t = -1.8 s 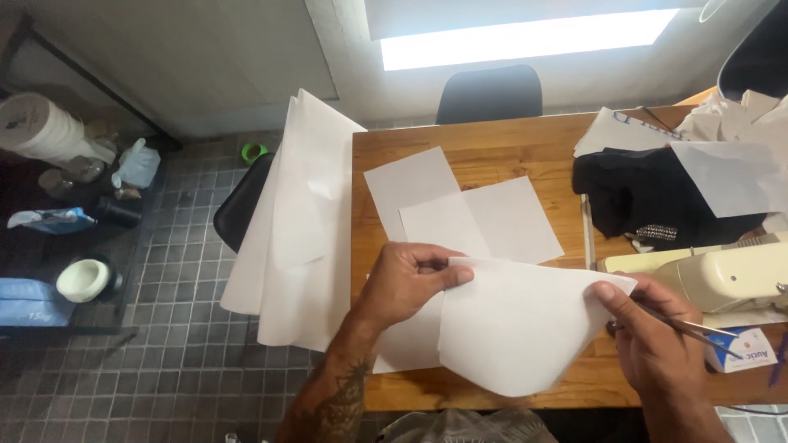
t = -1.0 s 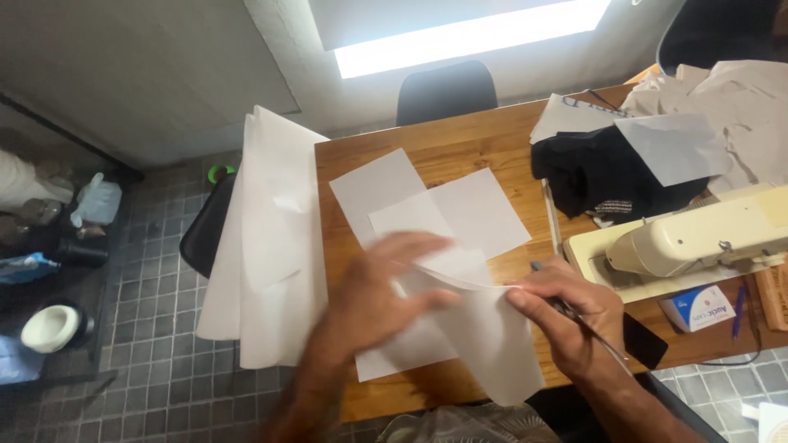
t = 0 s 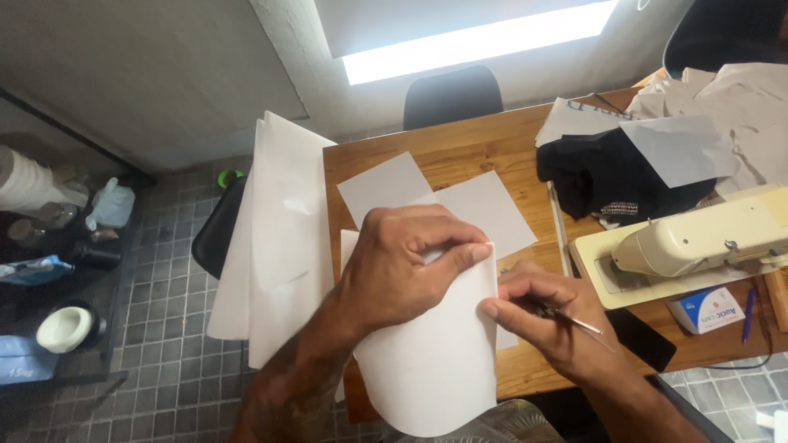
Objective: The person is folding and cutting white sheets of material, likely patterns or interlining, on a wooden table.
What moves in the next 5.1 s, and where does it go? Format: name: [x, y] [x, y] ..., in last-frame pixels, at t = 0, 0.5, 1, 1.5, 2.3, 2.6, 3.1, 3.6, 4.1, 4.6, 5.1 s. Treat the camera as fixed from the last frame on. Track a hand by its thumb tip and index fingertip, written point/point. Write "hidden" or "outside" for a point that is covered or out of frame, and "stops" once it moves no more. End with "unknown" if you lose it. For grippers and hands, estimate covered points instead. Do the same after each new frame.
white sheet of pattern material: [428, 345] [432, 322] [404, 293] [454, 326] [409, 279] [427, 300] [408, 336] [461, 309] [479, 303] [466, 304] [477, 308]
metal scissors: [566, 319] [552, 349] [532, 371] [552, 276] [525, 363] [575, 315] [512, 418] [549, 355] [580, 303] [539, 262] [493, 413]
left hand: [489, 245]/[486, 250] [473, 227]/[470, 229] [409, 179]/[411, 178] [479, 235]/[477, 236] [381, 179]/[384, 185] [373, 198]/[371, 208] [327, 210]/[339, 218] [336, 224]/[347, 226] [358, 322]/[404, 309] [446, 331]/[462, 347] [463, 345]/[468, 356]
right hand: [487, 308]/[492, 310] [479, 337]/[486, 349] [489, 370]/[488, 372] [482, 253]/[476, 249] [489, 357]/[492, 359] [552, 347]/[530, 300] [583, 438]/[557, 427] unknown

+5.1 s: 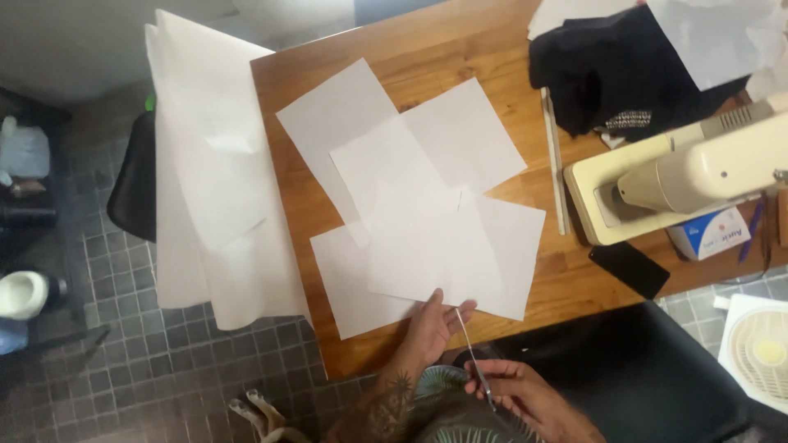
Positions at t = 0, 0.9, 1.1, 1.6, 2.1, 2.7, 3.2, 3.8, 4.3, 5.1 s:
white sheet of pattern material: [456, 249] [459, 262] [455, 262] [453, 261] [452, 265] [453, 264] [454, 266] [452, 263] stops
metal scissors: [475, 363] [456, 337] [457, 335] [459, 336] [460, 330] [457, 322] [459, 311] [459, 293] [457, 279] [452, 267]
left hand: [441, 290]/[447, 300] [444, 302]/[477, 326] [446, 303]/[478, 331] [446, 303]/[479, 328] [448, 309]/[468, 347] [451, 312]/[478, 325] [450, 314]/[463, 340] [455, 308]/[458, 325] [451, 306]/[453, 323] [443, 310]/[447, 332]
right hand: [479, 385]/[465, 369] [453, 355]/[439, 347] [456, 347]/[441, 345] [456, 351]/[444, 345] [459, 341]/[447, 345] [459, 336]/[449, 336] [462, 326]/[454, 329] [460, 307]/[454, 305] [462, 293]/[454, 293] [458, 280]/[448, 281]

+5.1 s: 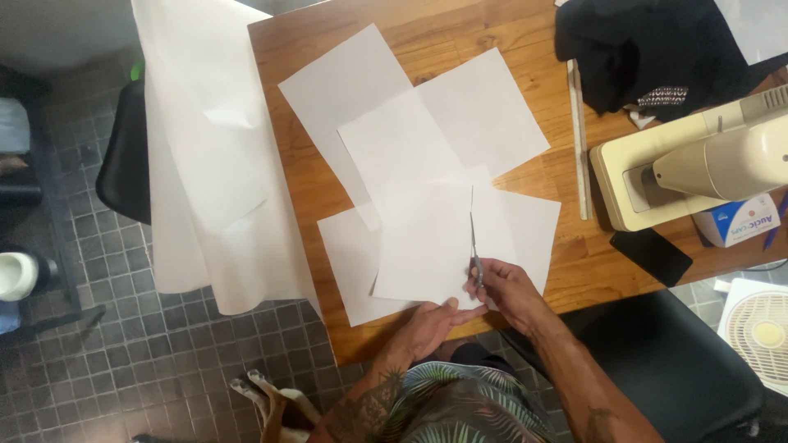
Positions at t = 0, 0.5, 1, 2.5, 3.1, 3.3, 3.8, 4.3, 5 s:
white sheet of pattern material: [468, 246] [520, 251] [490, 256] [416, 202] [406, 214] [407, 218] [412, 229] [412, 224] [413, 235]
metal scissors: [475, 255] [480, 234] [548, 270] [562, 221] stops
left hand: [461, 298]/[465, 321] [473, 318]/[464, 323] [445, 285]/[438, 275] [364, 242]/[361, 239] [347, 242]/[344, 233] [353, 240]/[342, 234] [387, 246]/[384, 245] [398, 235]/[404, 237] [397, 226]/[388, 232]
right hand: [477, 267]/[466, 267] [480, 249]/[467, 252] [539, 287]/[533, 279] [519, 235]/[509, 225] [442, 192]/[441, 152] [454, 187]/[456, 184] [443, 204]/[448, 205] [429, 247]/[424, 240] [458, 233]/[454, 212]

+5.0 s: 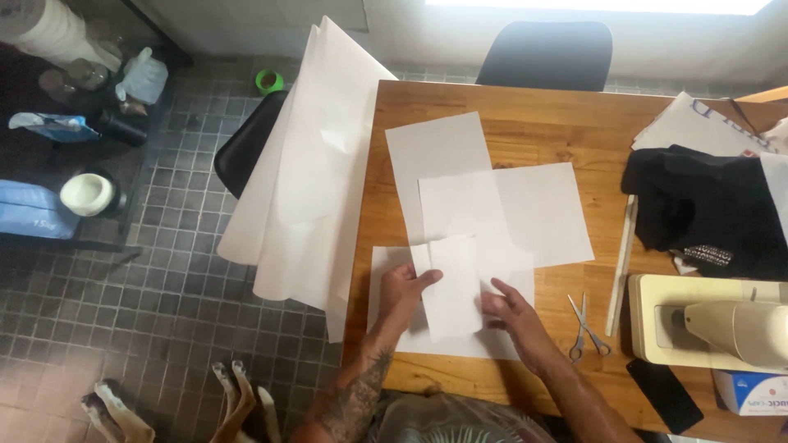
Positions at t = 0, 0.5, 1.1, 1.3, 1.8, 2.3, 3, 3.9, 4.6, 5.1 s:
white sheet of pattern material: [451, 285] [470, 285] [463, 309] [468, 312] [464, 275] [460, 277] [463, 284] [457, 274] [461, 269] [461, 269]
left hand: [441, 273]/[431, 275] [425, 283]/[416, 283] [436, 290]/[444, 294] [456, 296]/[456, 297] [426, 309]/[428, 316] [418, 298]/[417, 301] [421, 281]/[417, 283] [410, 295]/[405, 295] [427, 308]/[402, 263] [424, 292]/[410, 256]
right hand: [491, 298]/[490, 281] [519, 294]/[519, 284] [500, 313]/[490, 300] [487, 320]/[475, 307] [509, 250]/[509, 251] [510, 260]/[509, 248] [520, 280]/[522, 275] [510, 254]/[508, 244] [509, 254]/[507, 251] [505, 261]/[506, 256]

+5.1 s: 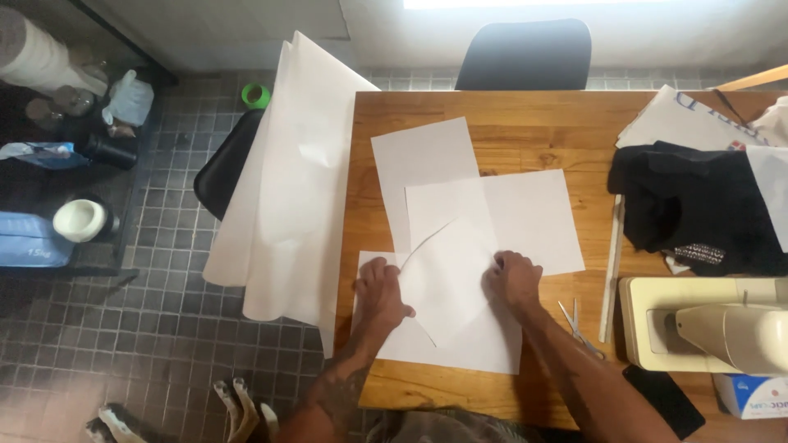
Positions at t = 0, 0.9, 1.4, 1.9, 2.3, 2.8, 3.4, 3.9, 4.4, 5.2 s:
white sheet of pattern material: [449, 282] [461, 296] [463, 300] [478, 268] [481, 280] [493, 290] [495, 310] [464, 313] [465, 312] [465, 347]
left hand: [412, 308]/[396, 271] [407, 289]/[401, 281] [405, 294]/[399, 287] [413, 295]/[413, 290] [414, 311]/[417, 311] [417, 322]/[421, 316] [413, 338]/[404, 302] [415, 339]/[404, 296] [421, 354]/[417, 313] [430, 332]/[415, 317]
right hand: [493, 272]/[495, 265] [513, 316]/[516, 317] [523, 319]/[528, 319] [527, 315]/[531, 307] [527, 318]/[524, 324] [543, 337]/[537, 339] [556, 326]/[557, 326] [509, 336]/[525, 311] [500, 343]/[515, 325] [510, 359]/[510, 355]

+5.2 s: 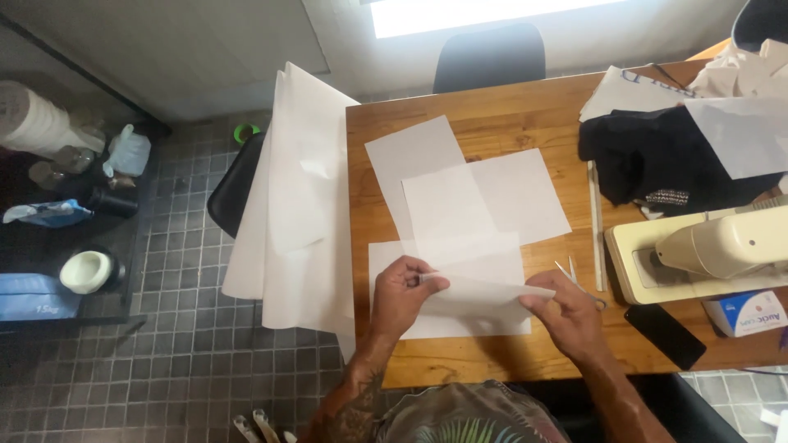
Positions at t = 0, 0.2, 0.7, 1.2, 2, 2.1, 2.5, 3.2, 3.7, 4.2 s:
white sheet of pattern material: [480, 293] [485, 311] [488, 289] [484, 295] [483, 301] [484, 302] [493, 297] [491, 312] [472, 312] [476, 315]
left hand: [448, 281]/[432, 272] [439, 269]/[435, 256] [436, 268]/[439, 258] [434, 269]/[438, 258] [437, 277]/[437, 265] [436, 276]/[437, 264] [441, 278]/[437, 254] [454, 278]/[451, 268] stops
right hand: [522, 299]/[521, 297] [535, 291]/[533, 286] [547, 285]/[540, 276] [541, 294]/[549, 265] [552, 299]/[551, 281] [552, 301]/[552, 283] [562, 293]/[563, 276] [560, 303]/[564, 288] [558, 327]/[564, 296] [656, 378]/[681, 337]

